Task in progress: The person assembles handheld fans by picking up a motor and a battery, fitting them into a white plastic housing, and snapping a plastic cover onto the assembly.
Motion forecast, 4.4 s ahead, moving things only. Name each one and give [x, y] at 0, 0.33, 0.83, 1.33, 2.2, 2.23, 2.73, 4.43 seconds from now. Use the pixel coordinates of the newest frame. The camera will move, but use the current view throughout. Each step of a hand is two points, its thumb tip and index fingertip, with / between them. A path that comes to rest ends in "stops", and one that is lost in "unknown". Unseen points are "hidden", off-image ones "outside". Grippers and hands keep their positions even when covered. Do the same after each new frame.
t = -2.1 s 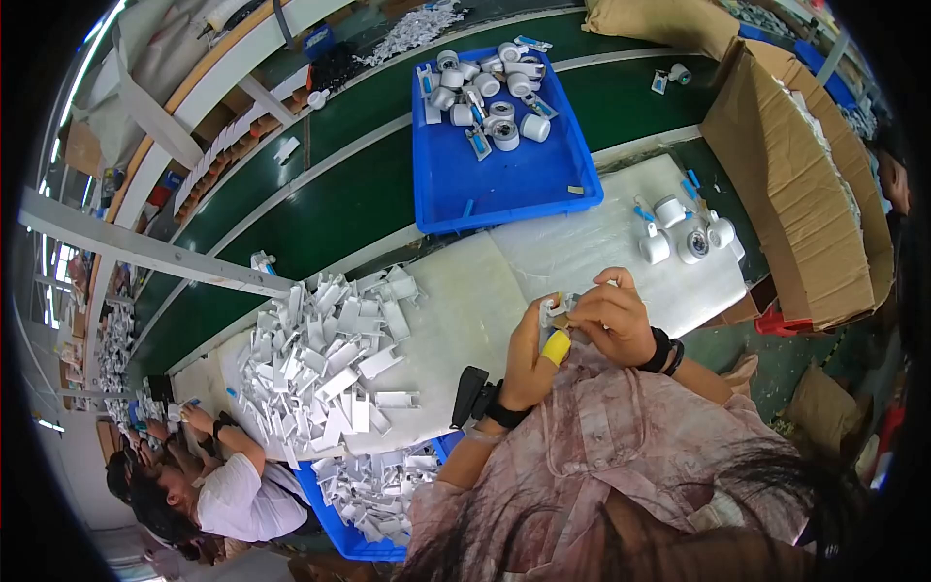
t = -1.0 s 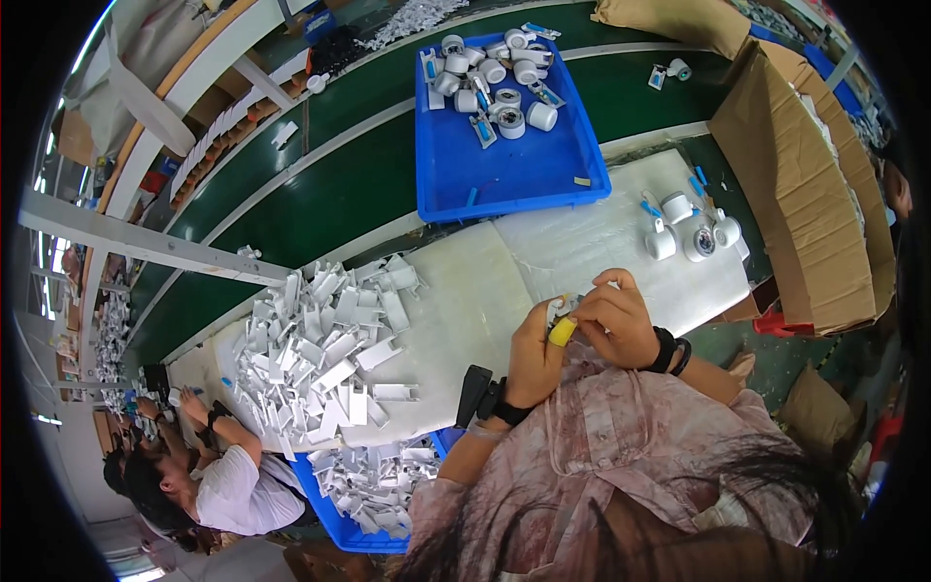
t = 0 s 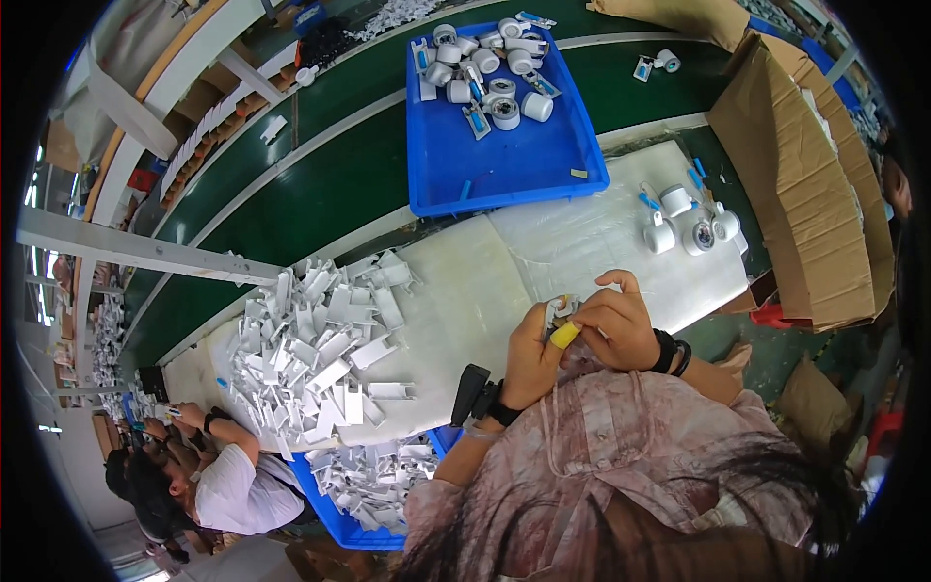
left hand: [567, 321]/[565, 303] [573, 332]/[567, 301] [579, 339]/[568, 298] [577, 345]/[566, 305] [560, 322]/[562, 303] [563, 323]/[564, 304] [550, 320]/[543, 305] [558, 333]/[551, 317]
right hand: [582, 324]/[580, 322] [585, 327]/[583, 326] [586, 335]/[584, 329] [583, 336]/[581, 333] [577, 319]/[571, 312] [581, 308]/[571, 298] [574, 299]/[569, 280] [576, 312]/[572, 293]

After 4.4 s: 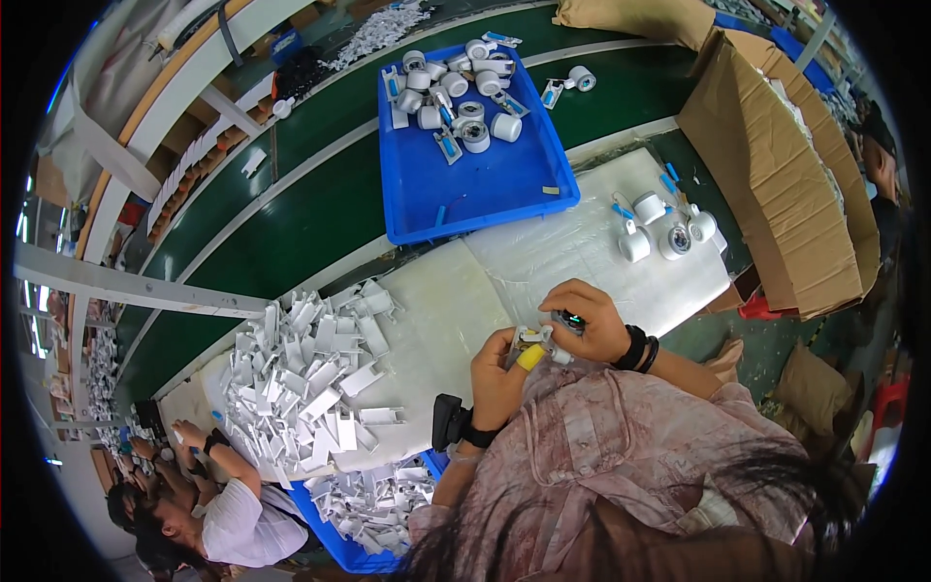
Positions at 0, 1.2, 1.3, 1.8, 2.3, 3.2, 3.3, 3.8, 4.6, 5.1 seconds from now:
white handheld fan assembly: [547, 333] [357, 244] [350, 236] [348, 210] [320, 230] stops
white handheld fan assembly: [570, 83] [570, 83] outside outside [558, 155] [517, 320] [516, 322] [521, 318] stops
left hand: [536, 349]/[528, 333] [337, 235]/[340, 236] [325, 228]/[330, 229] [352, 239]/[344, 234] [517, 233]/[493, 196] [504, 306]/[508, 291] [510, 313]/[512, 291] [531, 335]/[521, 302] [533, 335]/[529, 309] [530, 326]/[529, 310]
right hand: [553, 327]/[547, 309] [571, 114]/[567, 101] [557, 106]/[550, 92] [558, 97]/[556, 97] [555, 189]/[540, 176] [546, 294]/[545, 287] [544, 305]/[542, 299] [544, 320]/[543, 316] stops

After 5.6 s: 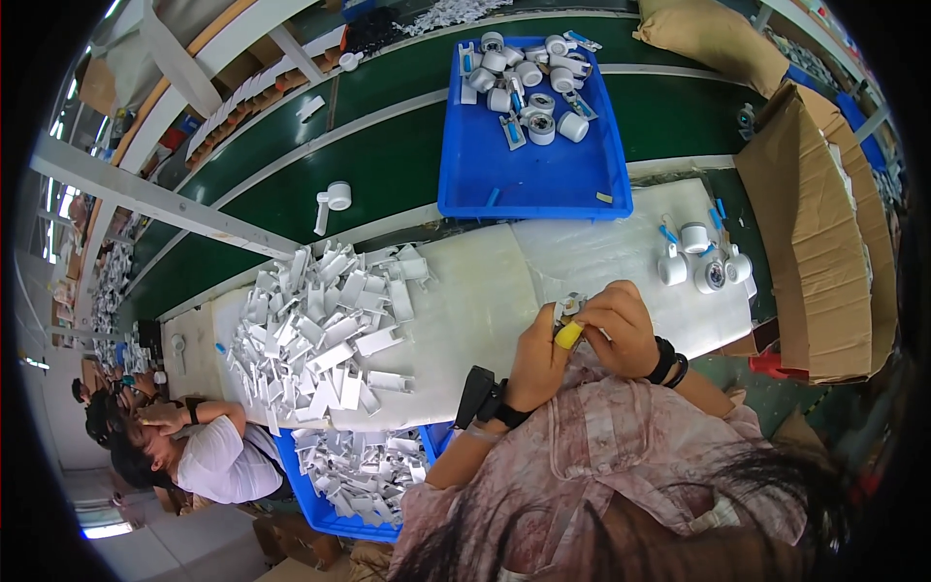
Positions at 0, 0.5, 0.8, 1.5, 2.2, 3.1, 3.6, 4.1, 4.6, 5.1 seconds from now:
left hand: [569, 326]/[569, 311] [567, 331]/[567, 304] [567, 327]/[566, 301] [573, 333]/[568, 306] [587, 338]/[574, 308] [595, 342]/[575, 304] [593, 341]/[575, 303] [583, 338]/[577, 309] [572, 333]/[574, 314] [572, 330]/[569, 319]
right hand: [584, 325]/[582, 316] [582, 325]/[580, 318] [585, 326]/[582, 320] [582, 330]/[582, 317] [589, 332]/[591, 323] [590, 337]/[594, 326] [592, 334]/[593, 325] [590, 333]/[591, 324] [585, 333]/[586, 327] [583, 301]/[577, 293]

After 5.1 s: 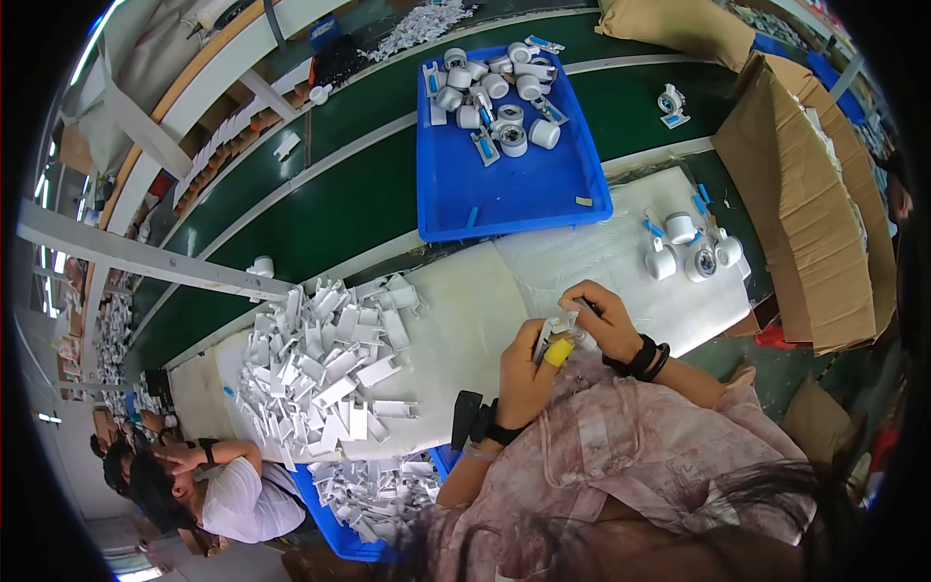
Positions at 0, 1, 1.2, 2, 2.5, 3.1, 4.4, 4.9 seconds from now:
white handheld fan assembly: [560, 332] [569, 331] [569, 331] [572, 327] [420, 283] [352, 246] [320, 250] [320, 250]
white handheld fan assembly: [672, 106] [672, 106] [672, 106] [672, 106] [672, 106] [635, 107] [559, 311] [527, 339]
left hand: [561, 341]/[558, 330] [551, 348]/[548, 330] [548, 349]/[546, 333] [549, 346]/[549, 329] [401, 283]/[400, 274] [339, 248]/[329, 239] [566, 333]/[557, 280] [540, 332]/[527, 299]
right hand: [570, 311]/[563, 303] [570, 318]/[570, 304] [569, 321]/[569, 307] [568, 318]/[569, 303] [617, 245]/[613, 233] [644, 111]/[637, 106] [565, 314]/[580, 309] [569, 338]/[564, 324]

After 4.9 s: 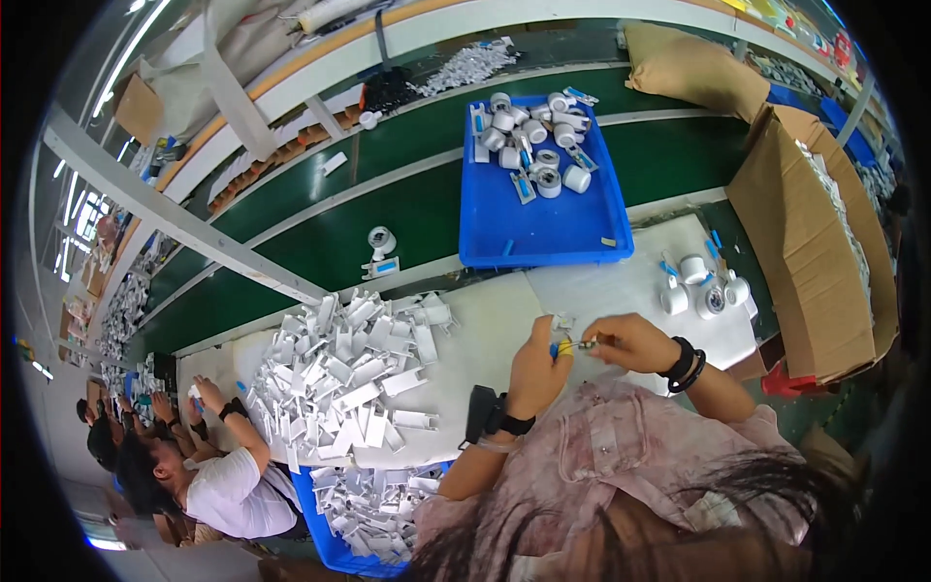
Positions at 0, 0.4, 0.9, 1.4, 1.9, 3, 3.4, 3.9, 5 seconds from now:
white handheld fan assembly: [563, 339] [582, 337] [589, 336] [589, 339] [590, 339] [590, 342] [602, 363] [596, 349] [592, 356]
left hand: [564, 354]/[554, 323] [565, 347]/[571, 333] [575, 358]/[577, 340] [575, 363]/[581, 343] [582, 364]/[582, 343] [576, 354]/[582, 349] [587, 372]/[582, 357] [570, 365]/[565, 352] [571, 373]/[569, 358]
right hand: [591, 356]/[587, 344] [599, 340]/[596, 328] [595, 353]/[596, 343] [594, 358]/[598, 350] [595, 355]/[598, 348] [605, 335]/[601, 316] [592, 350]/[573, 353] [594, 347]/[600, 326] [594, 353]/[594, 330]

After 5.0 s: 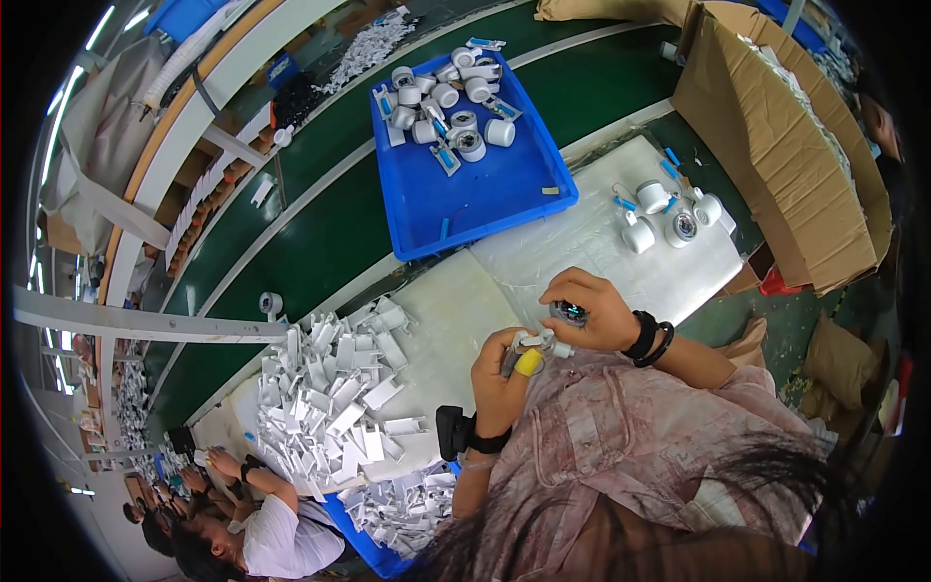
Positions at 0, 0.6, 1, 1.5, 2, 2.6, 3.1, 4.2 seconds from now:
white handheld fan assembly: [548, 333] [540, 327] [404, 289] [343, 246] [316, 264] stops
white handheld fan assembly: [435, 119] [435, 119] [435, 119] [435, 119] [433, 114] [438, 200] [495, 297] [490, 326]
left hand: [533, 352]/[527, 336] [527, 341]/[521, 325] [397, 293]/[387, 285] [349, 263]/[326, 261] [410, 270]/[396, 255] [441, 261]/[444, 243] [494, 292]/[501, 274] [491, 317]/[489, 299]
right hand: [553, 325]/[547, 301] [549, 316]/[542, 296] [542, 251]/[535, 232] [475, 157]/[469, 138] [441, 126]/[451, 120] [455, 184]/[460, 195] [522, 261]/[506, 247] [540, 318]/[541, 312]

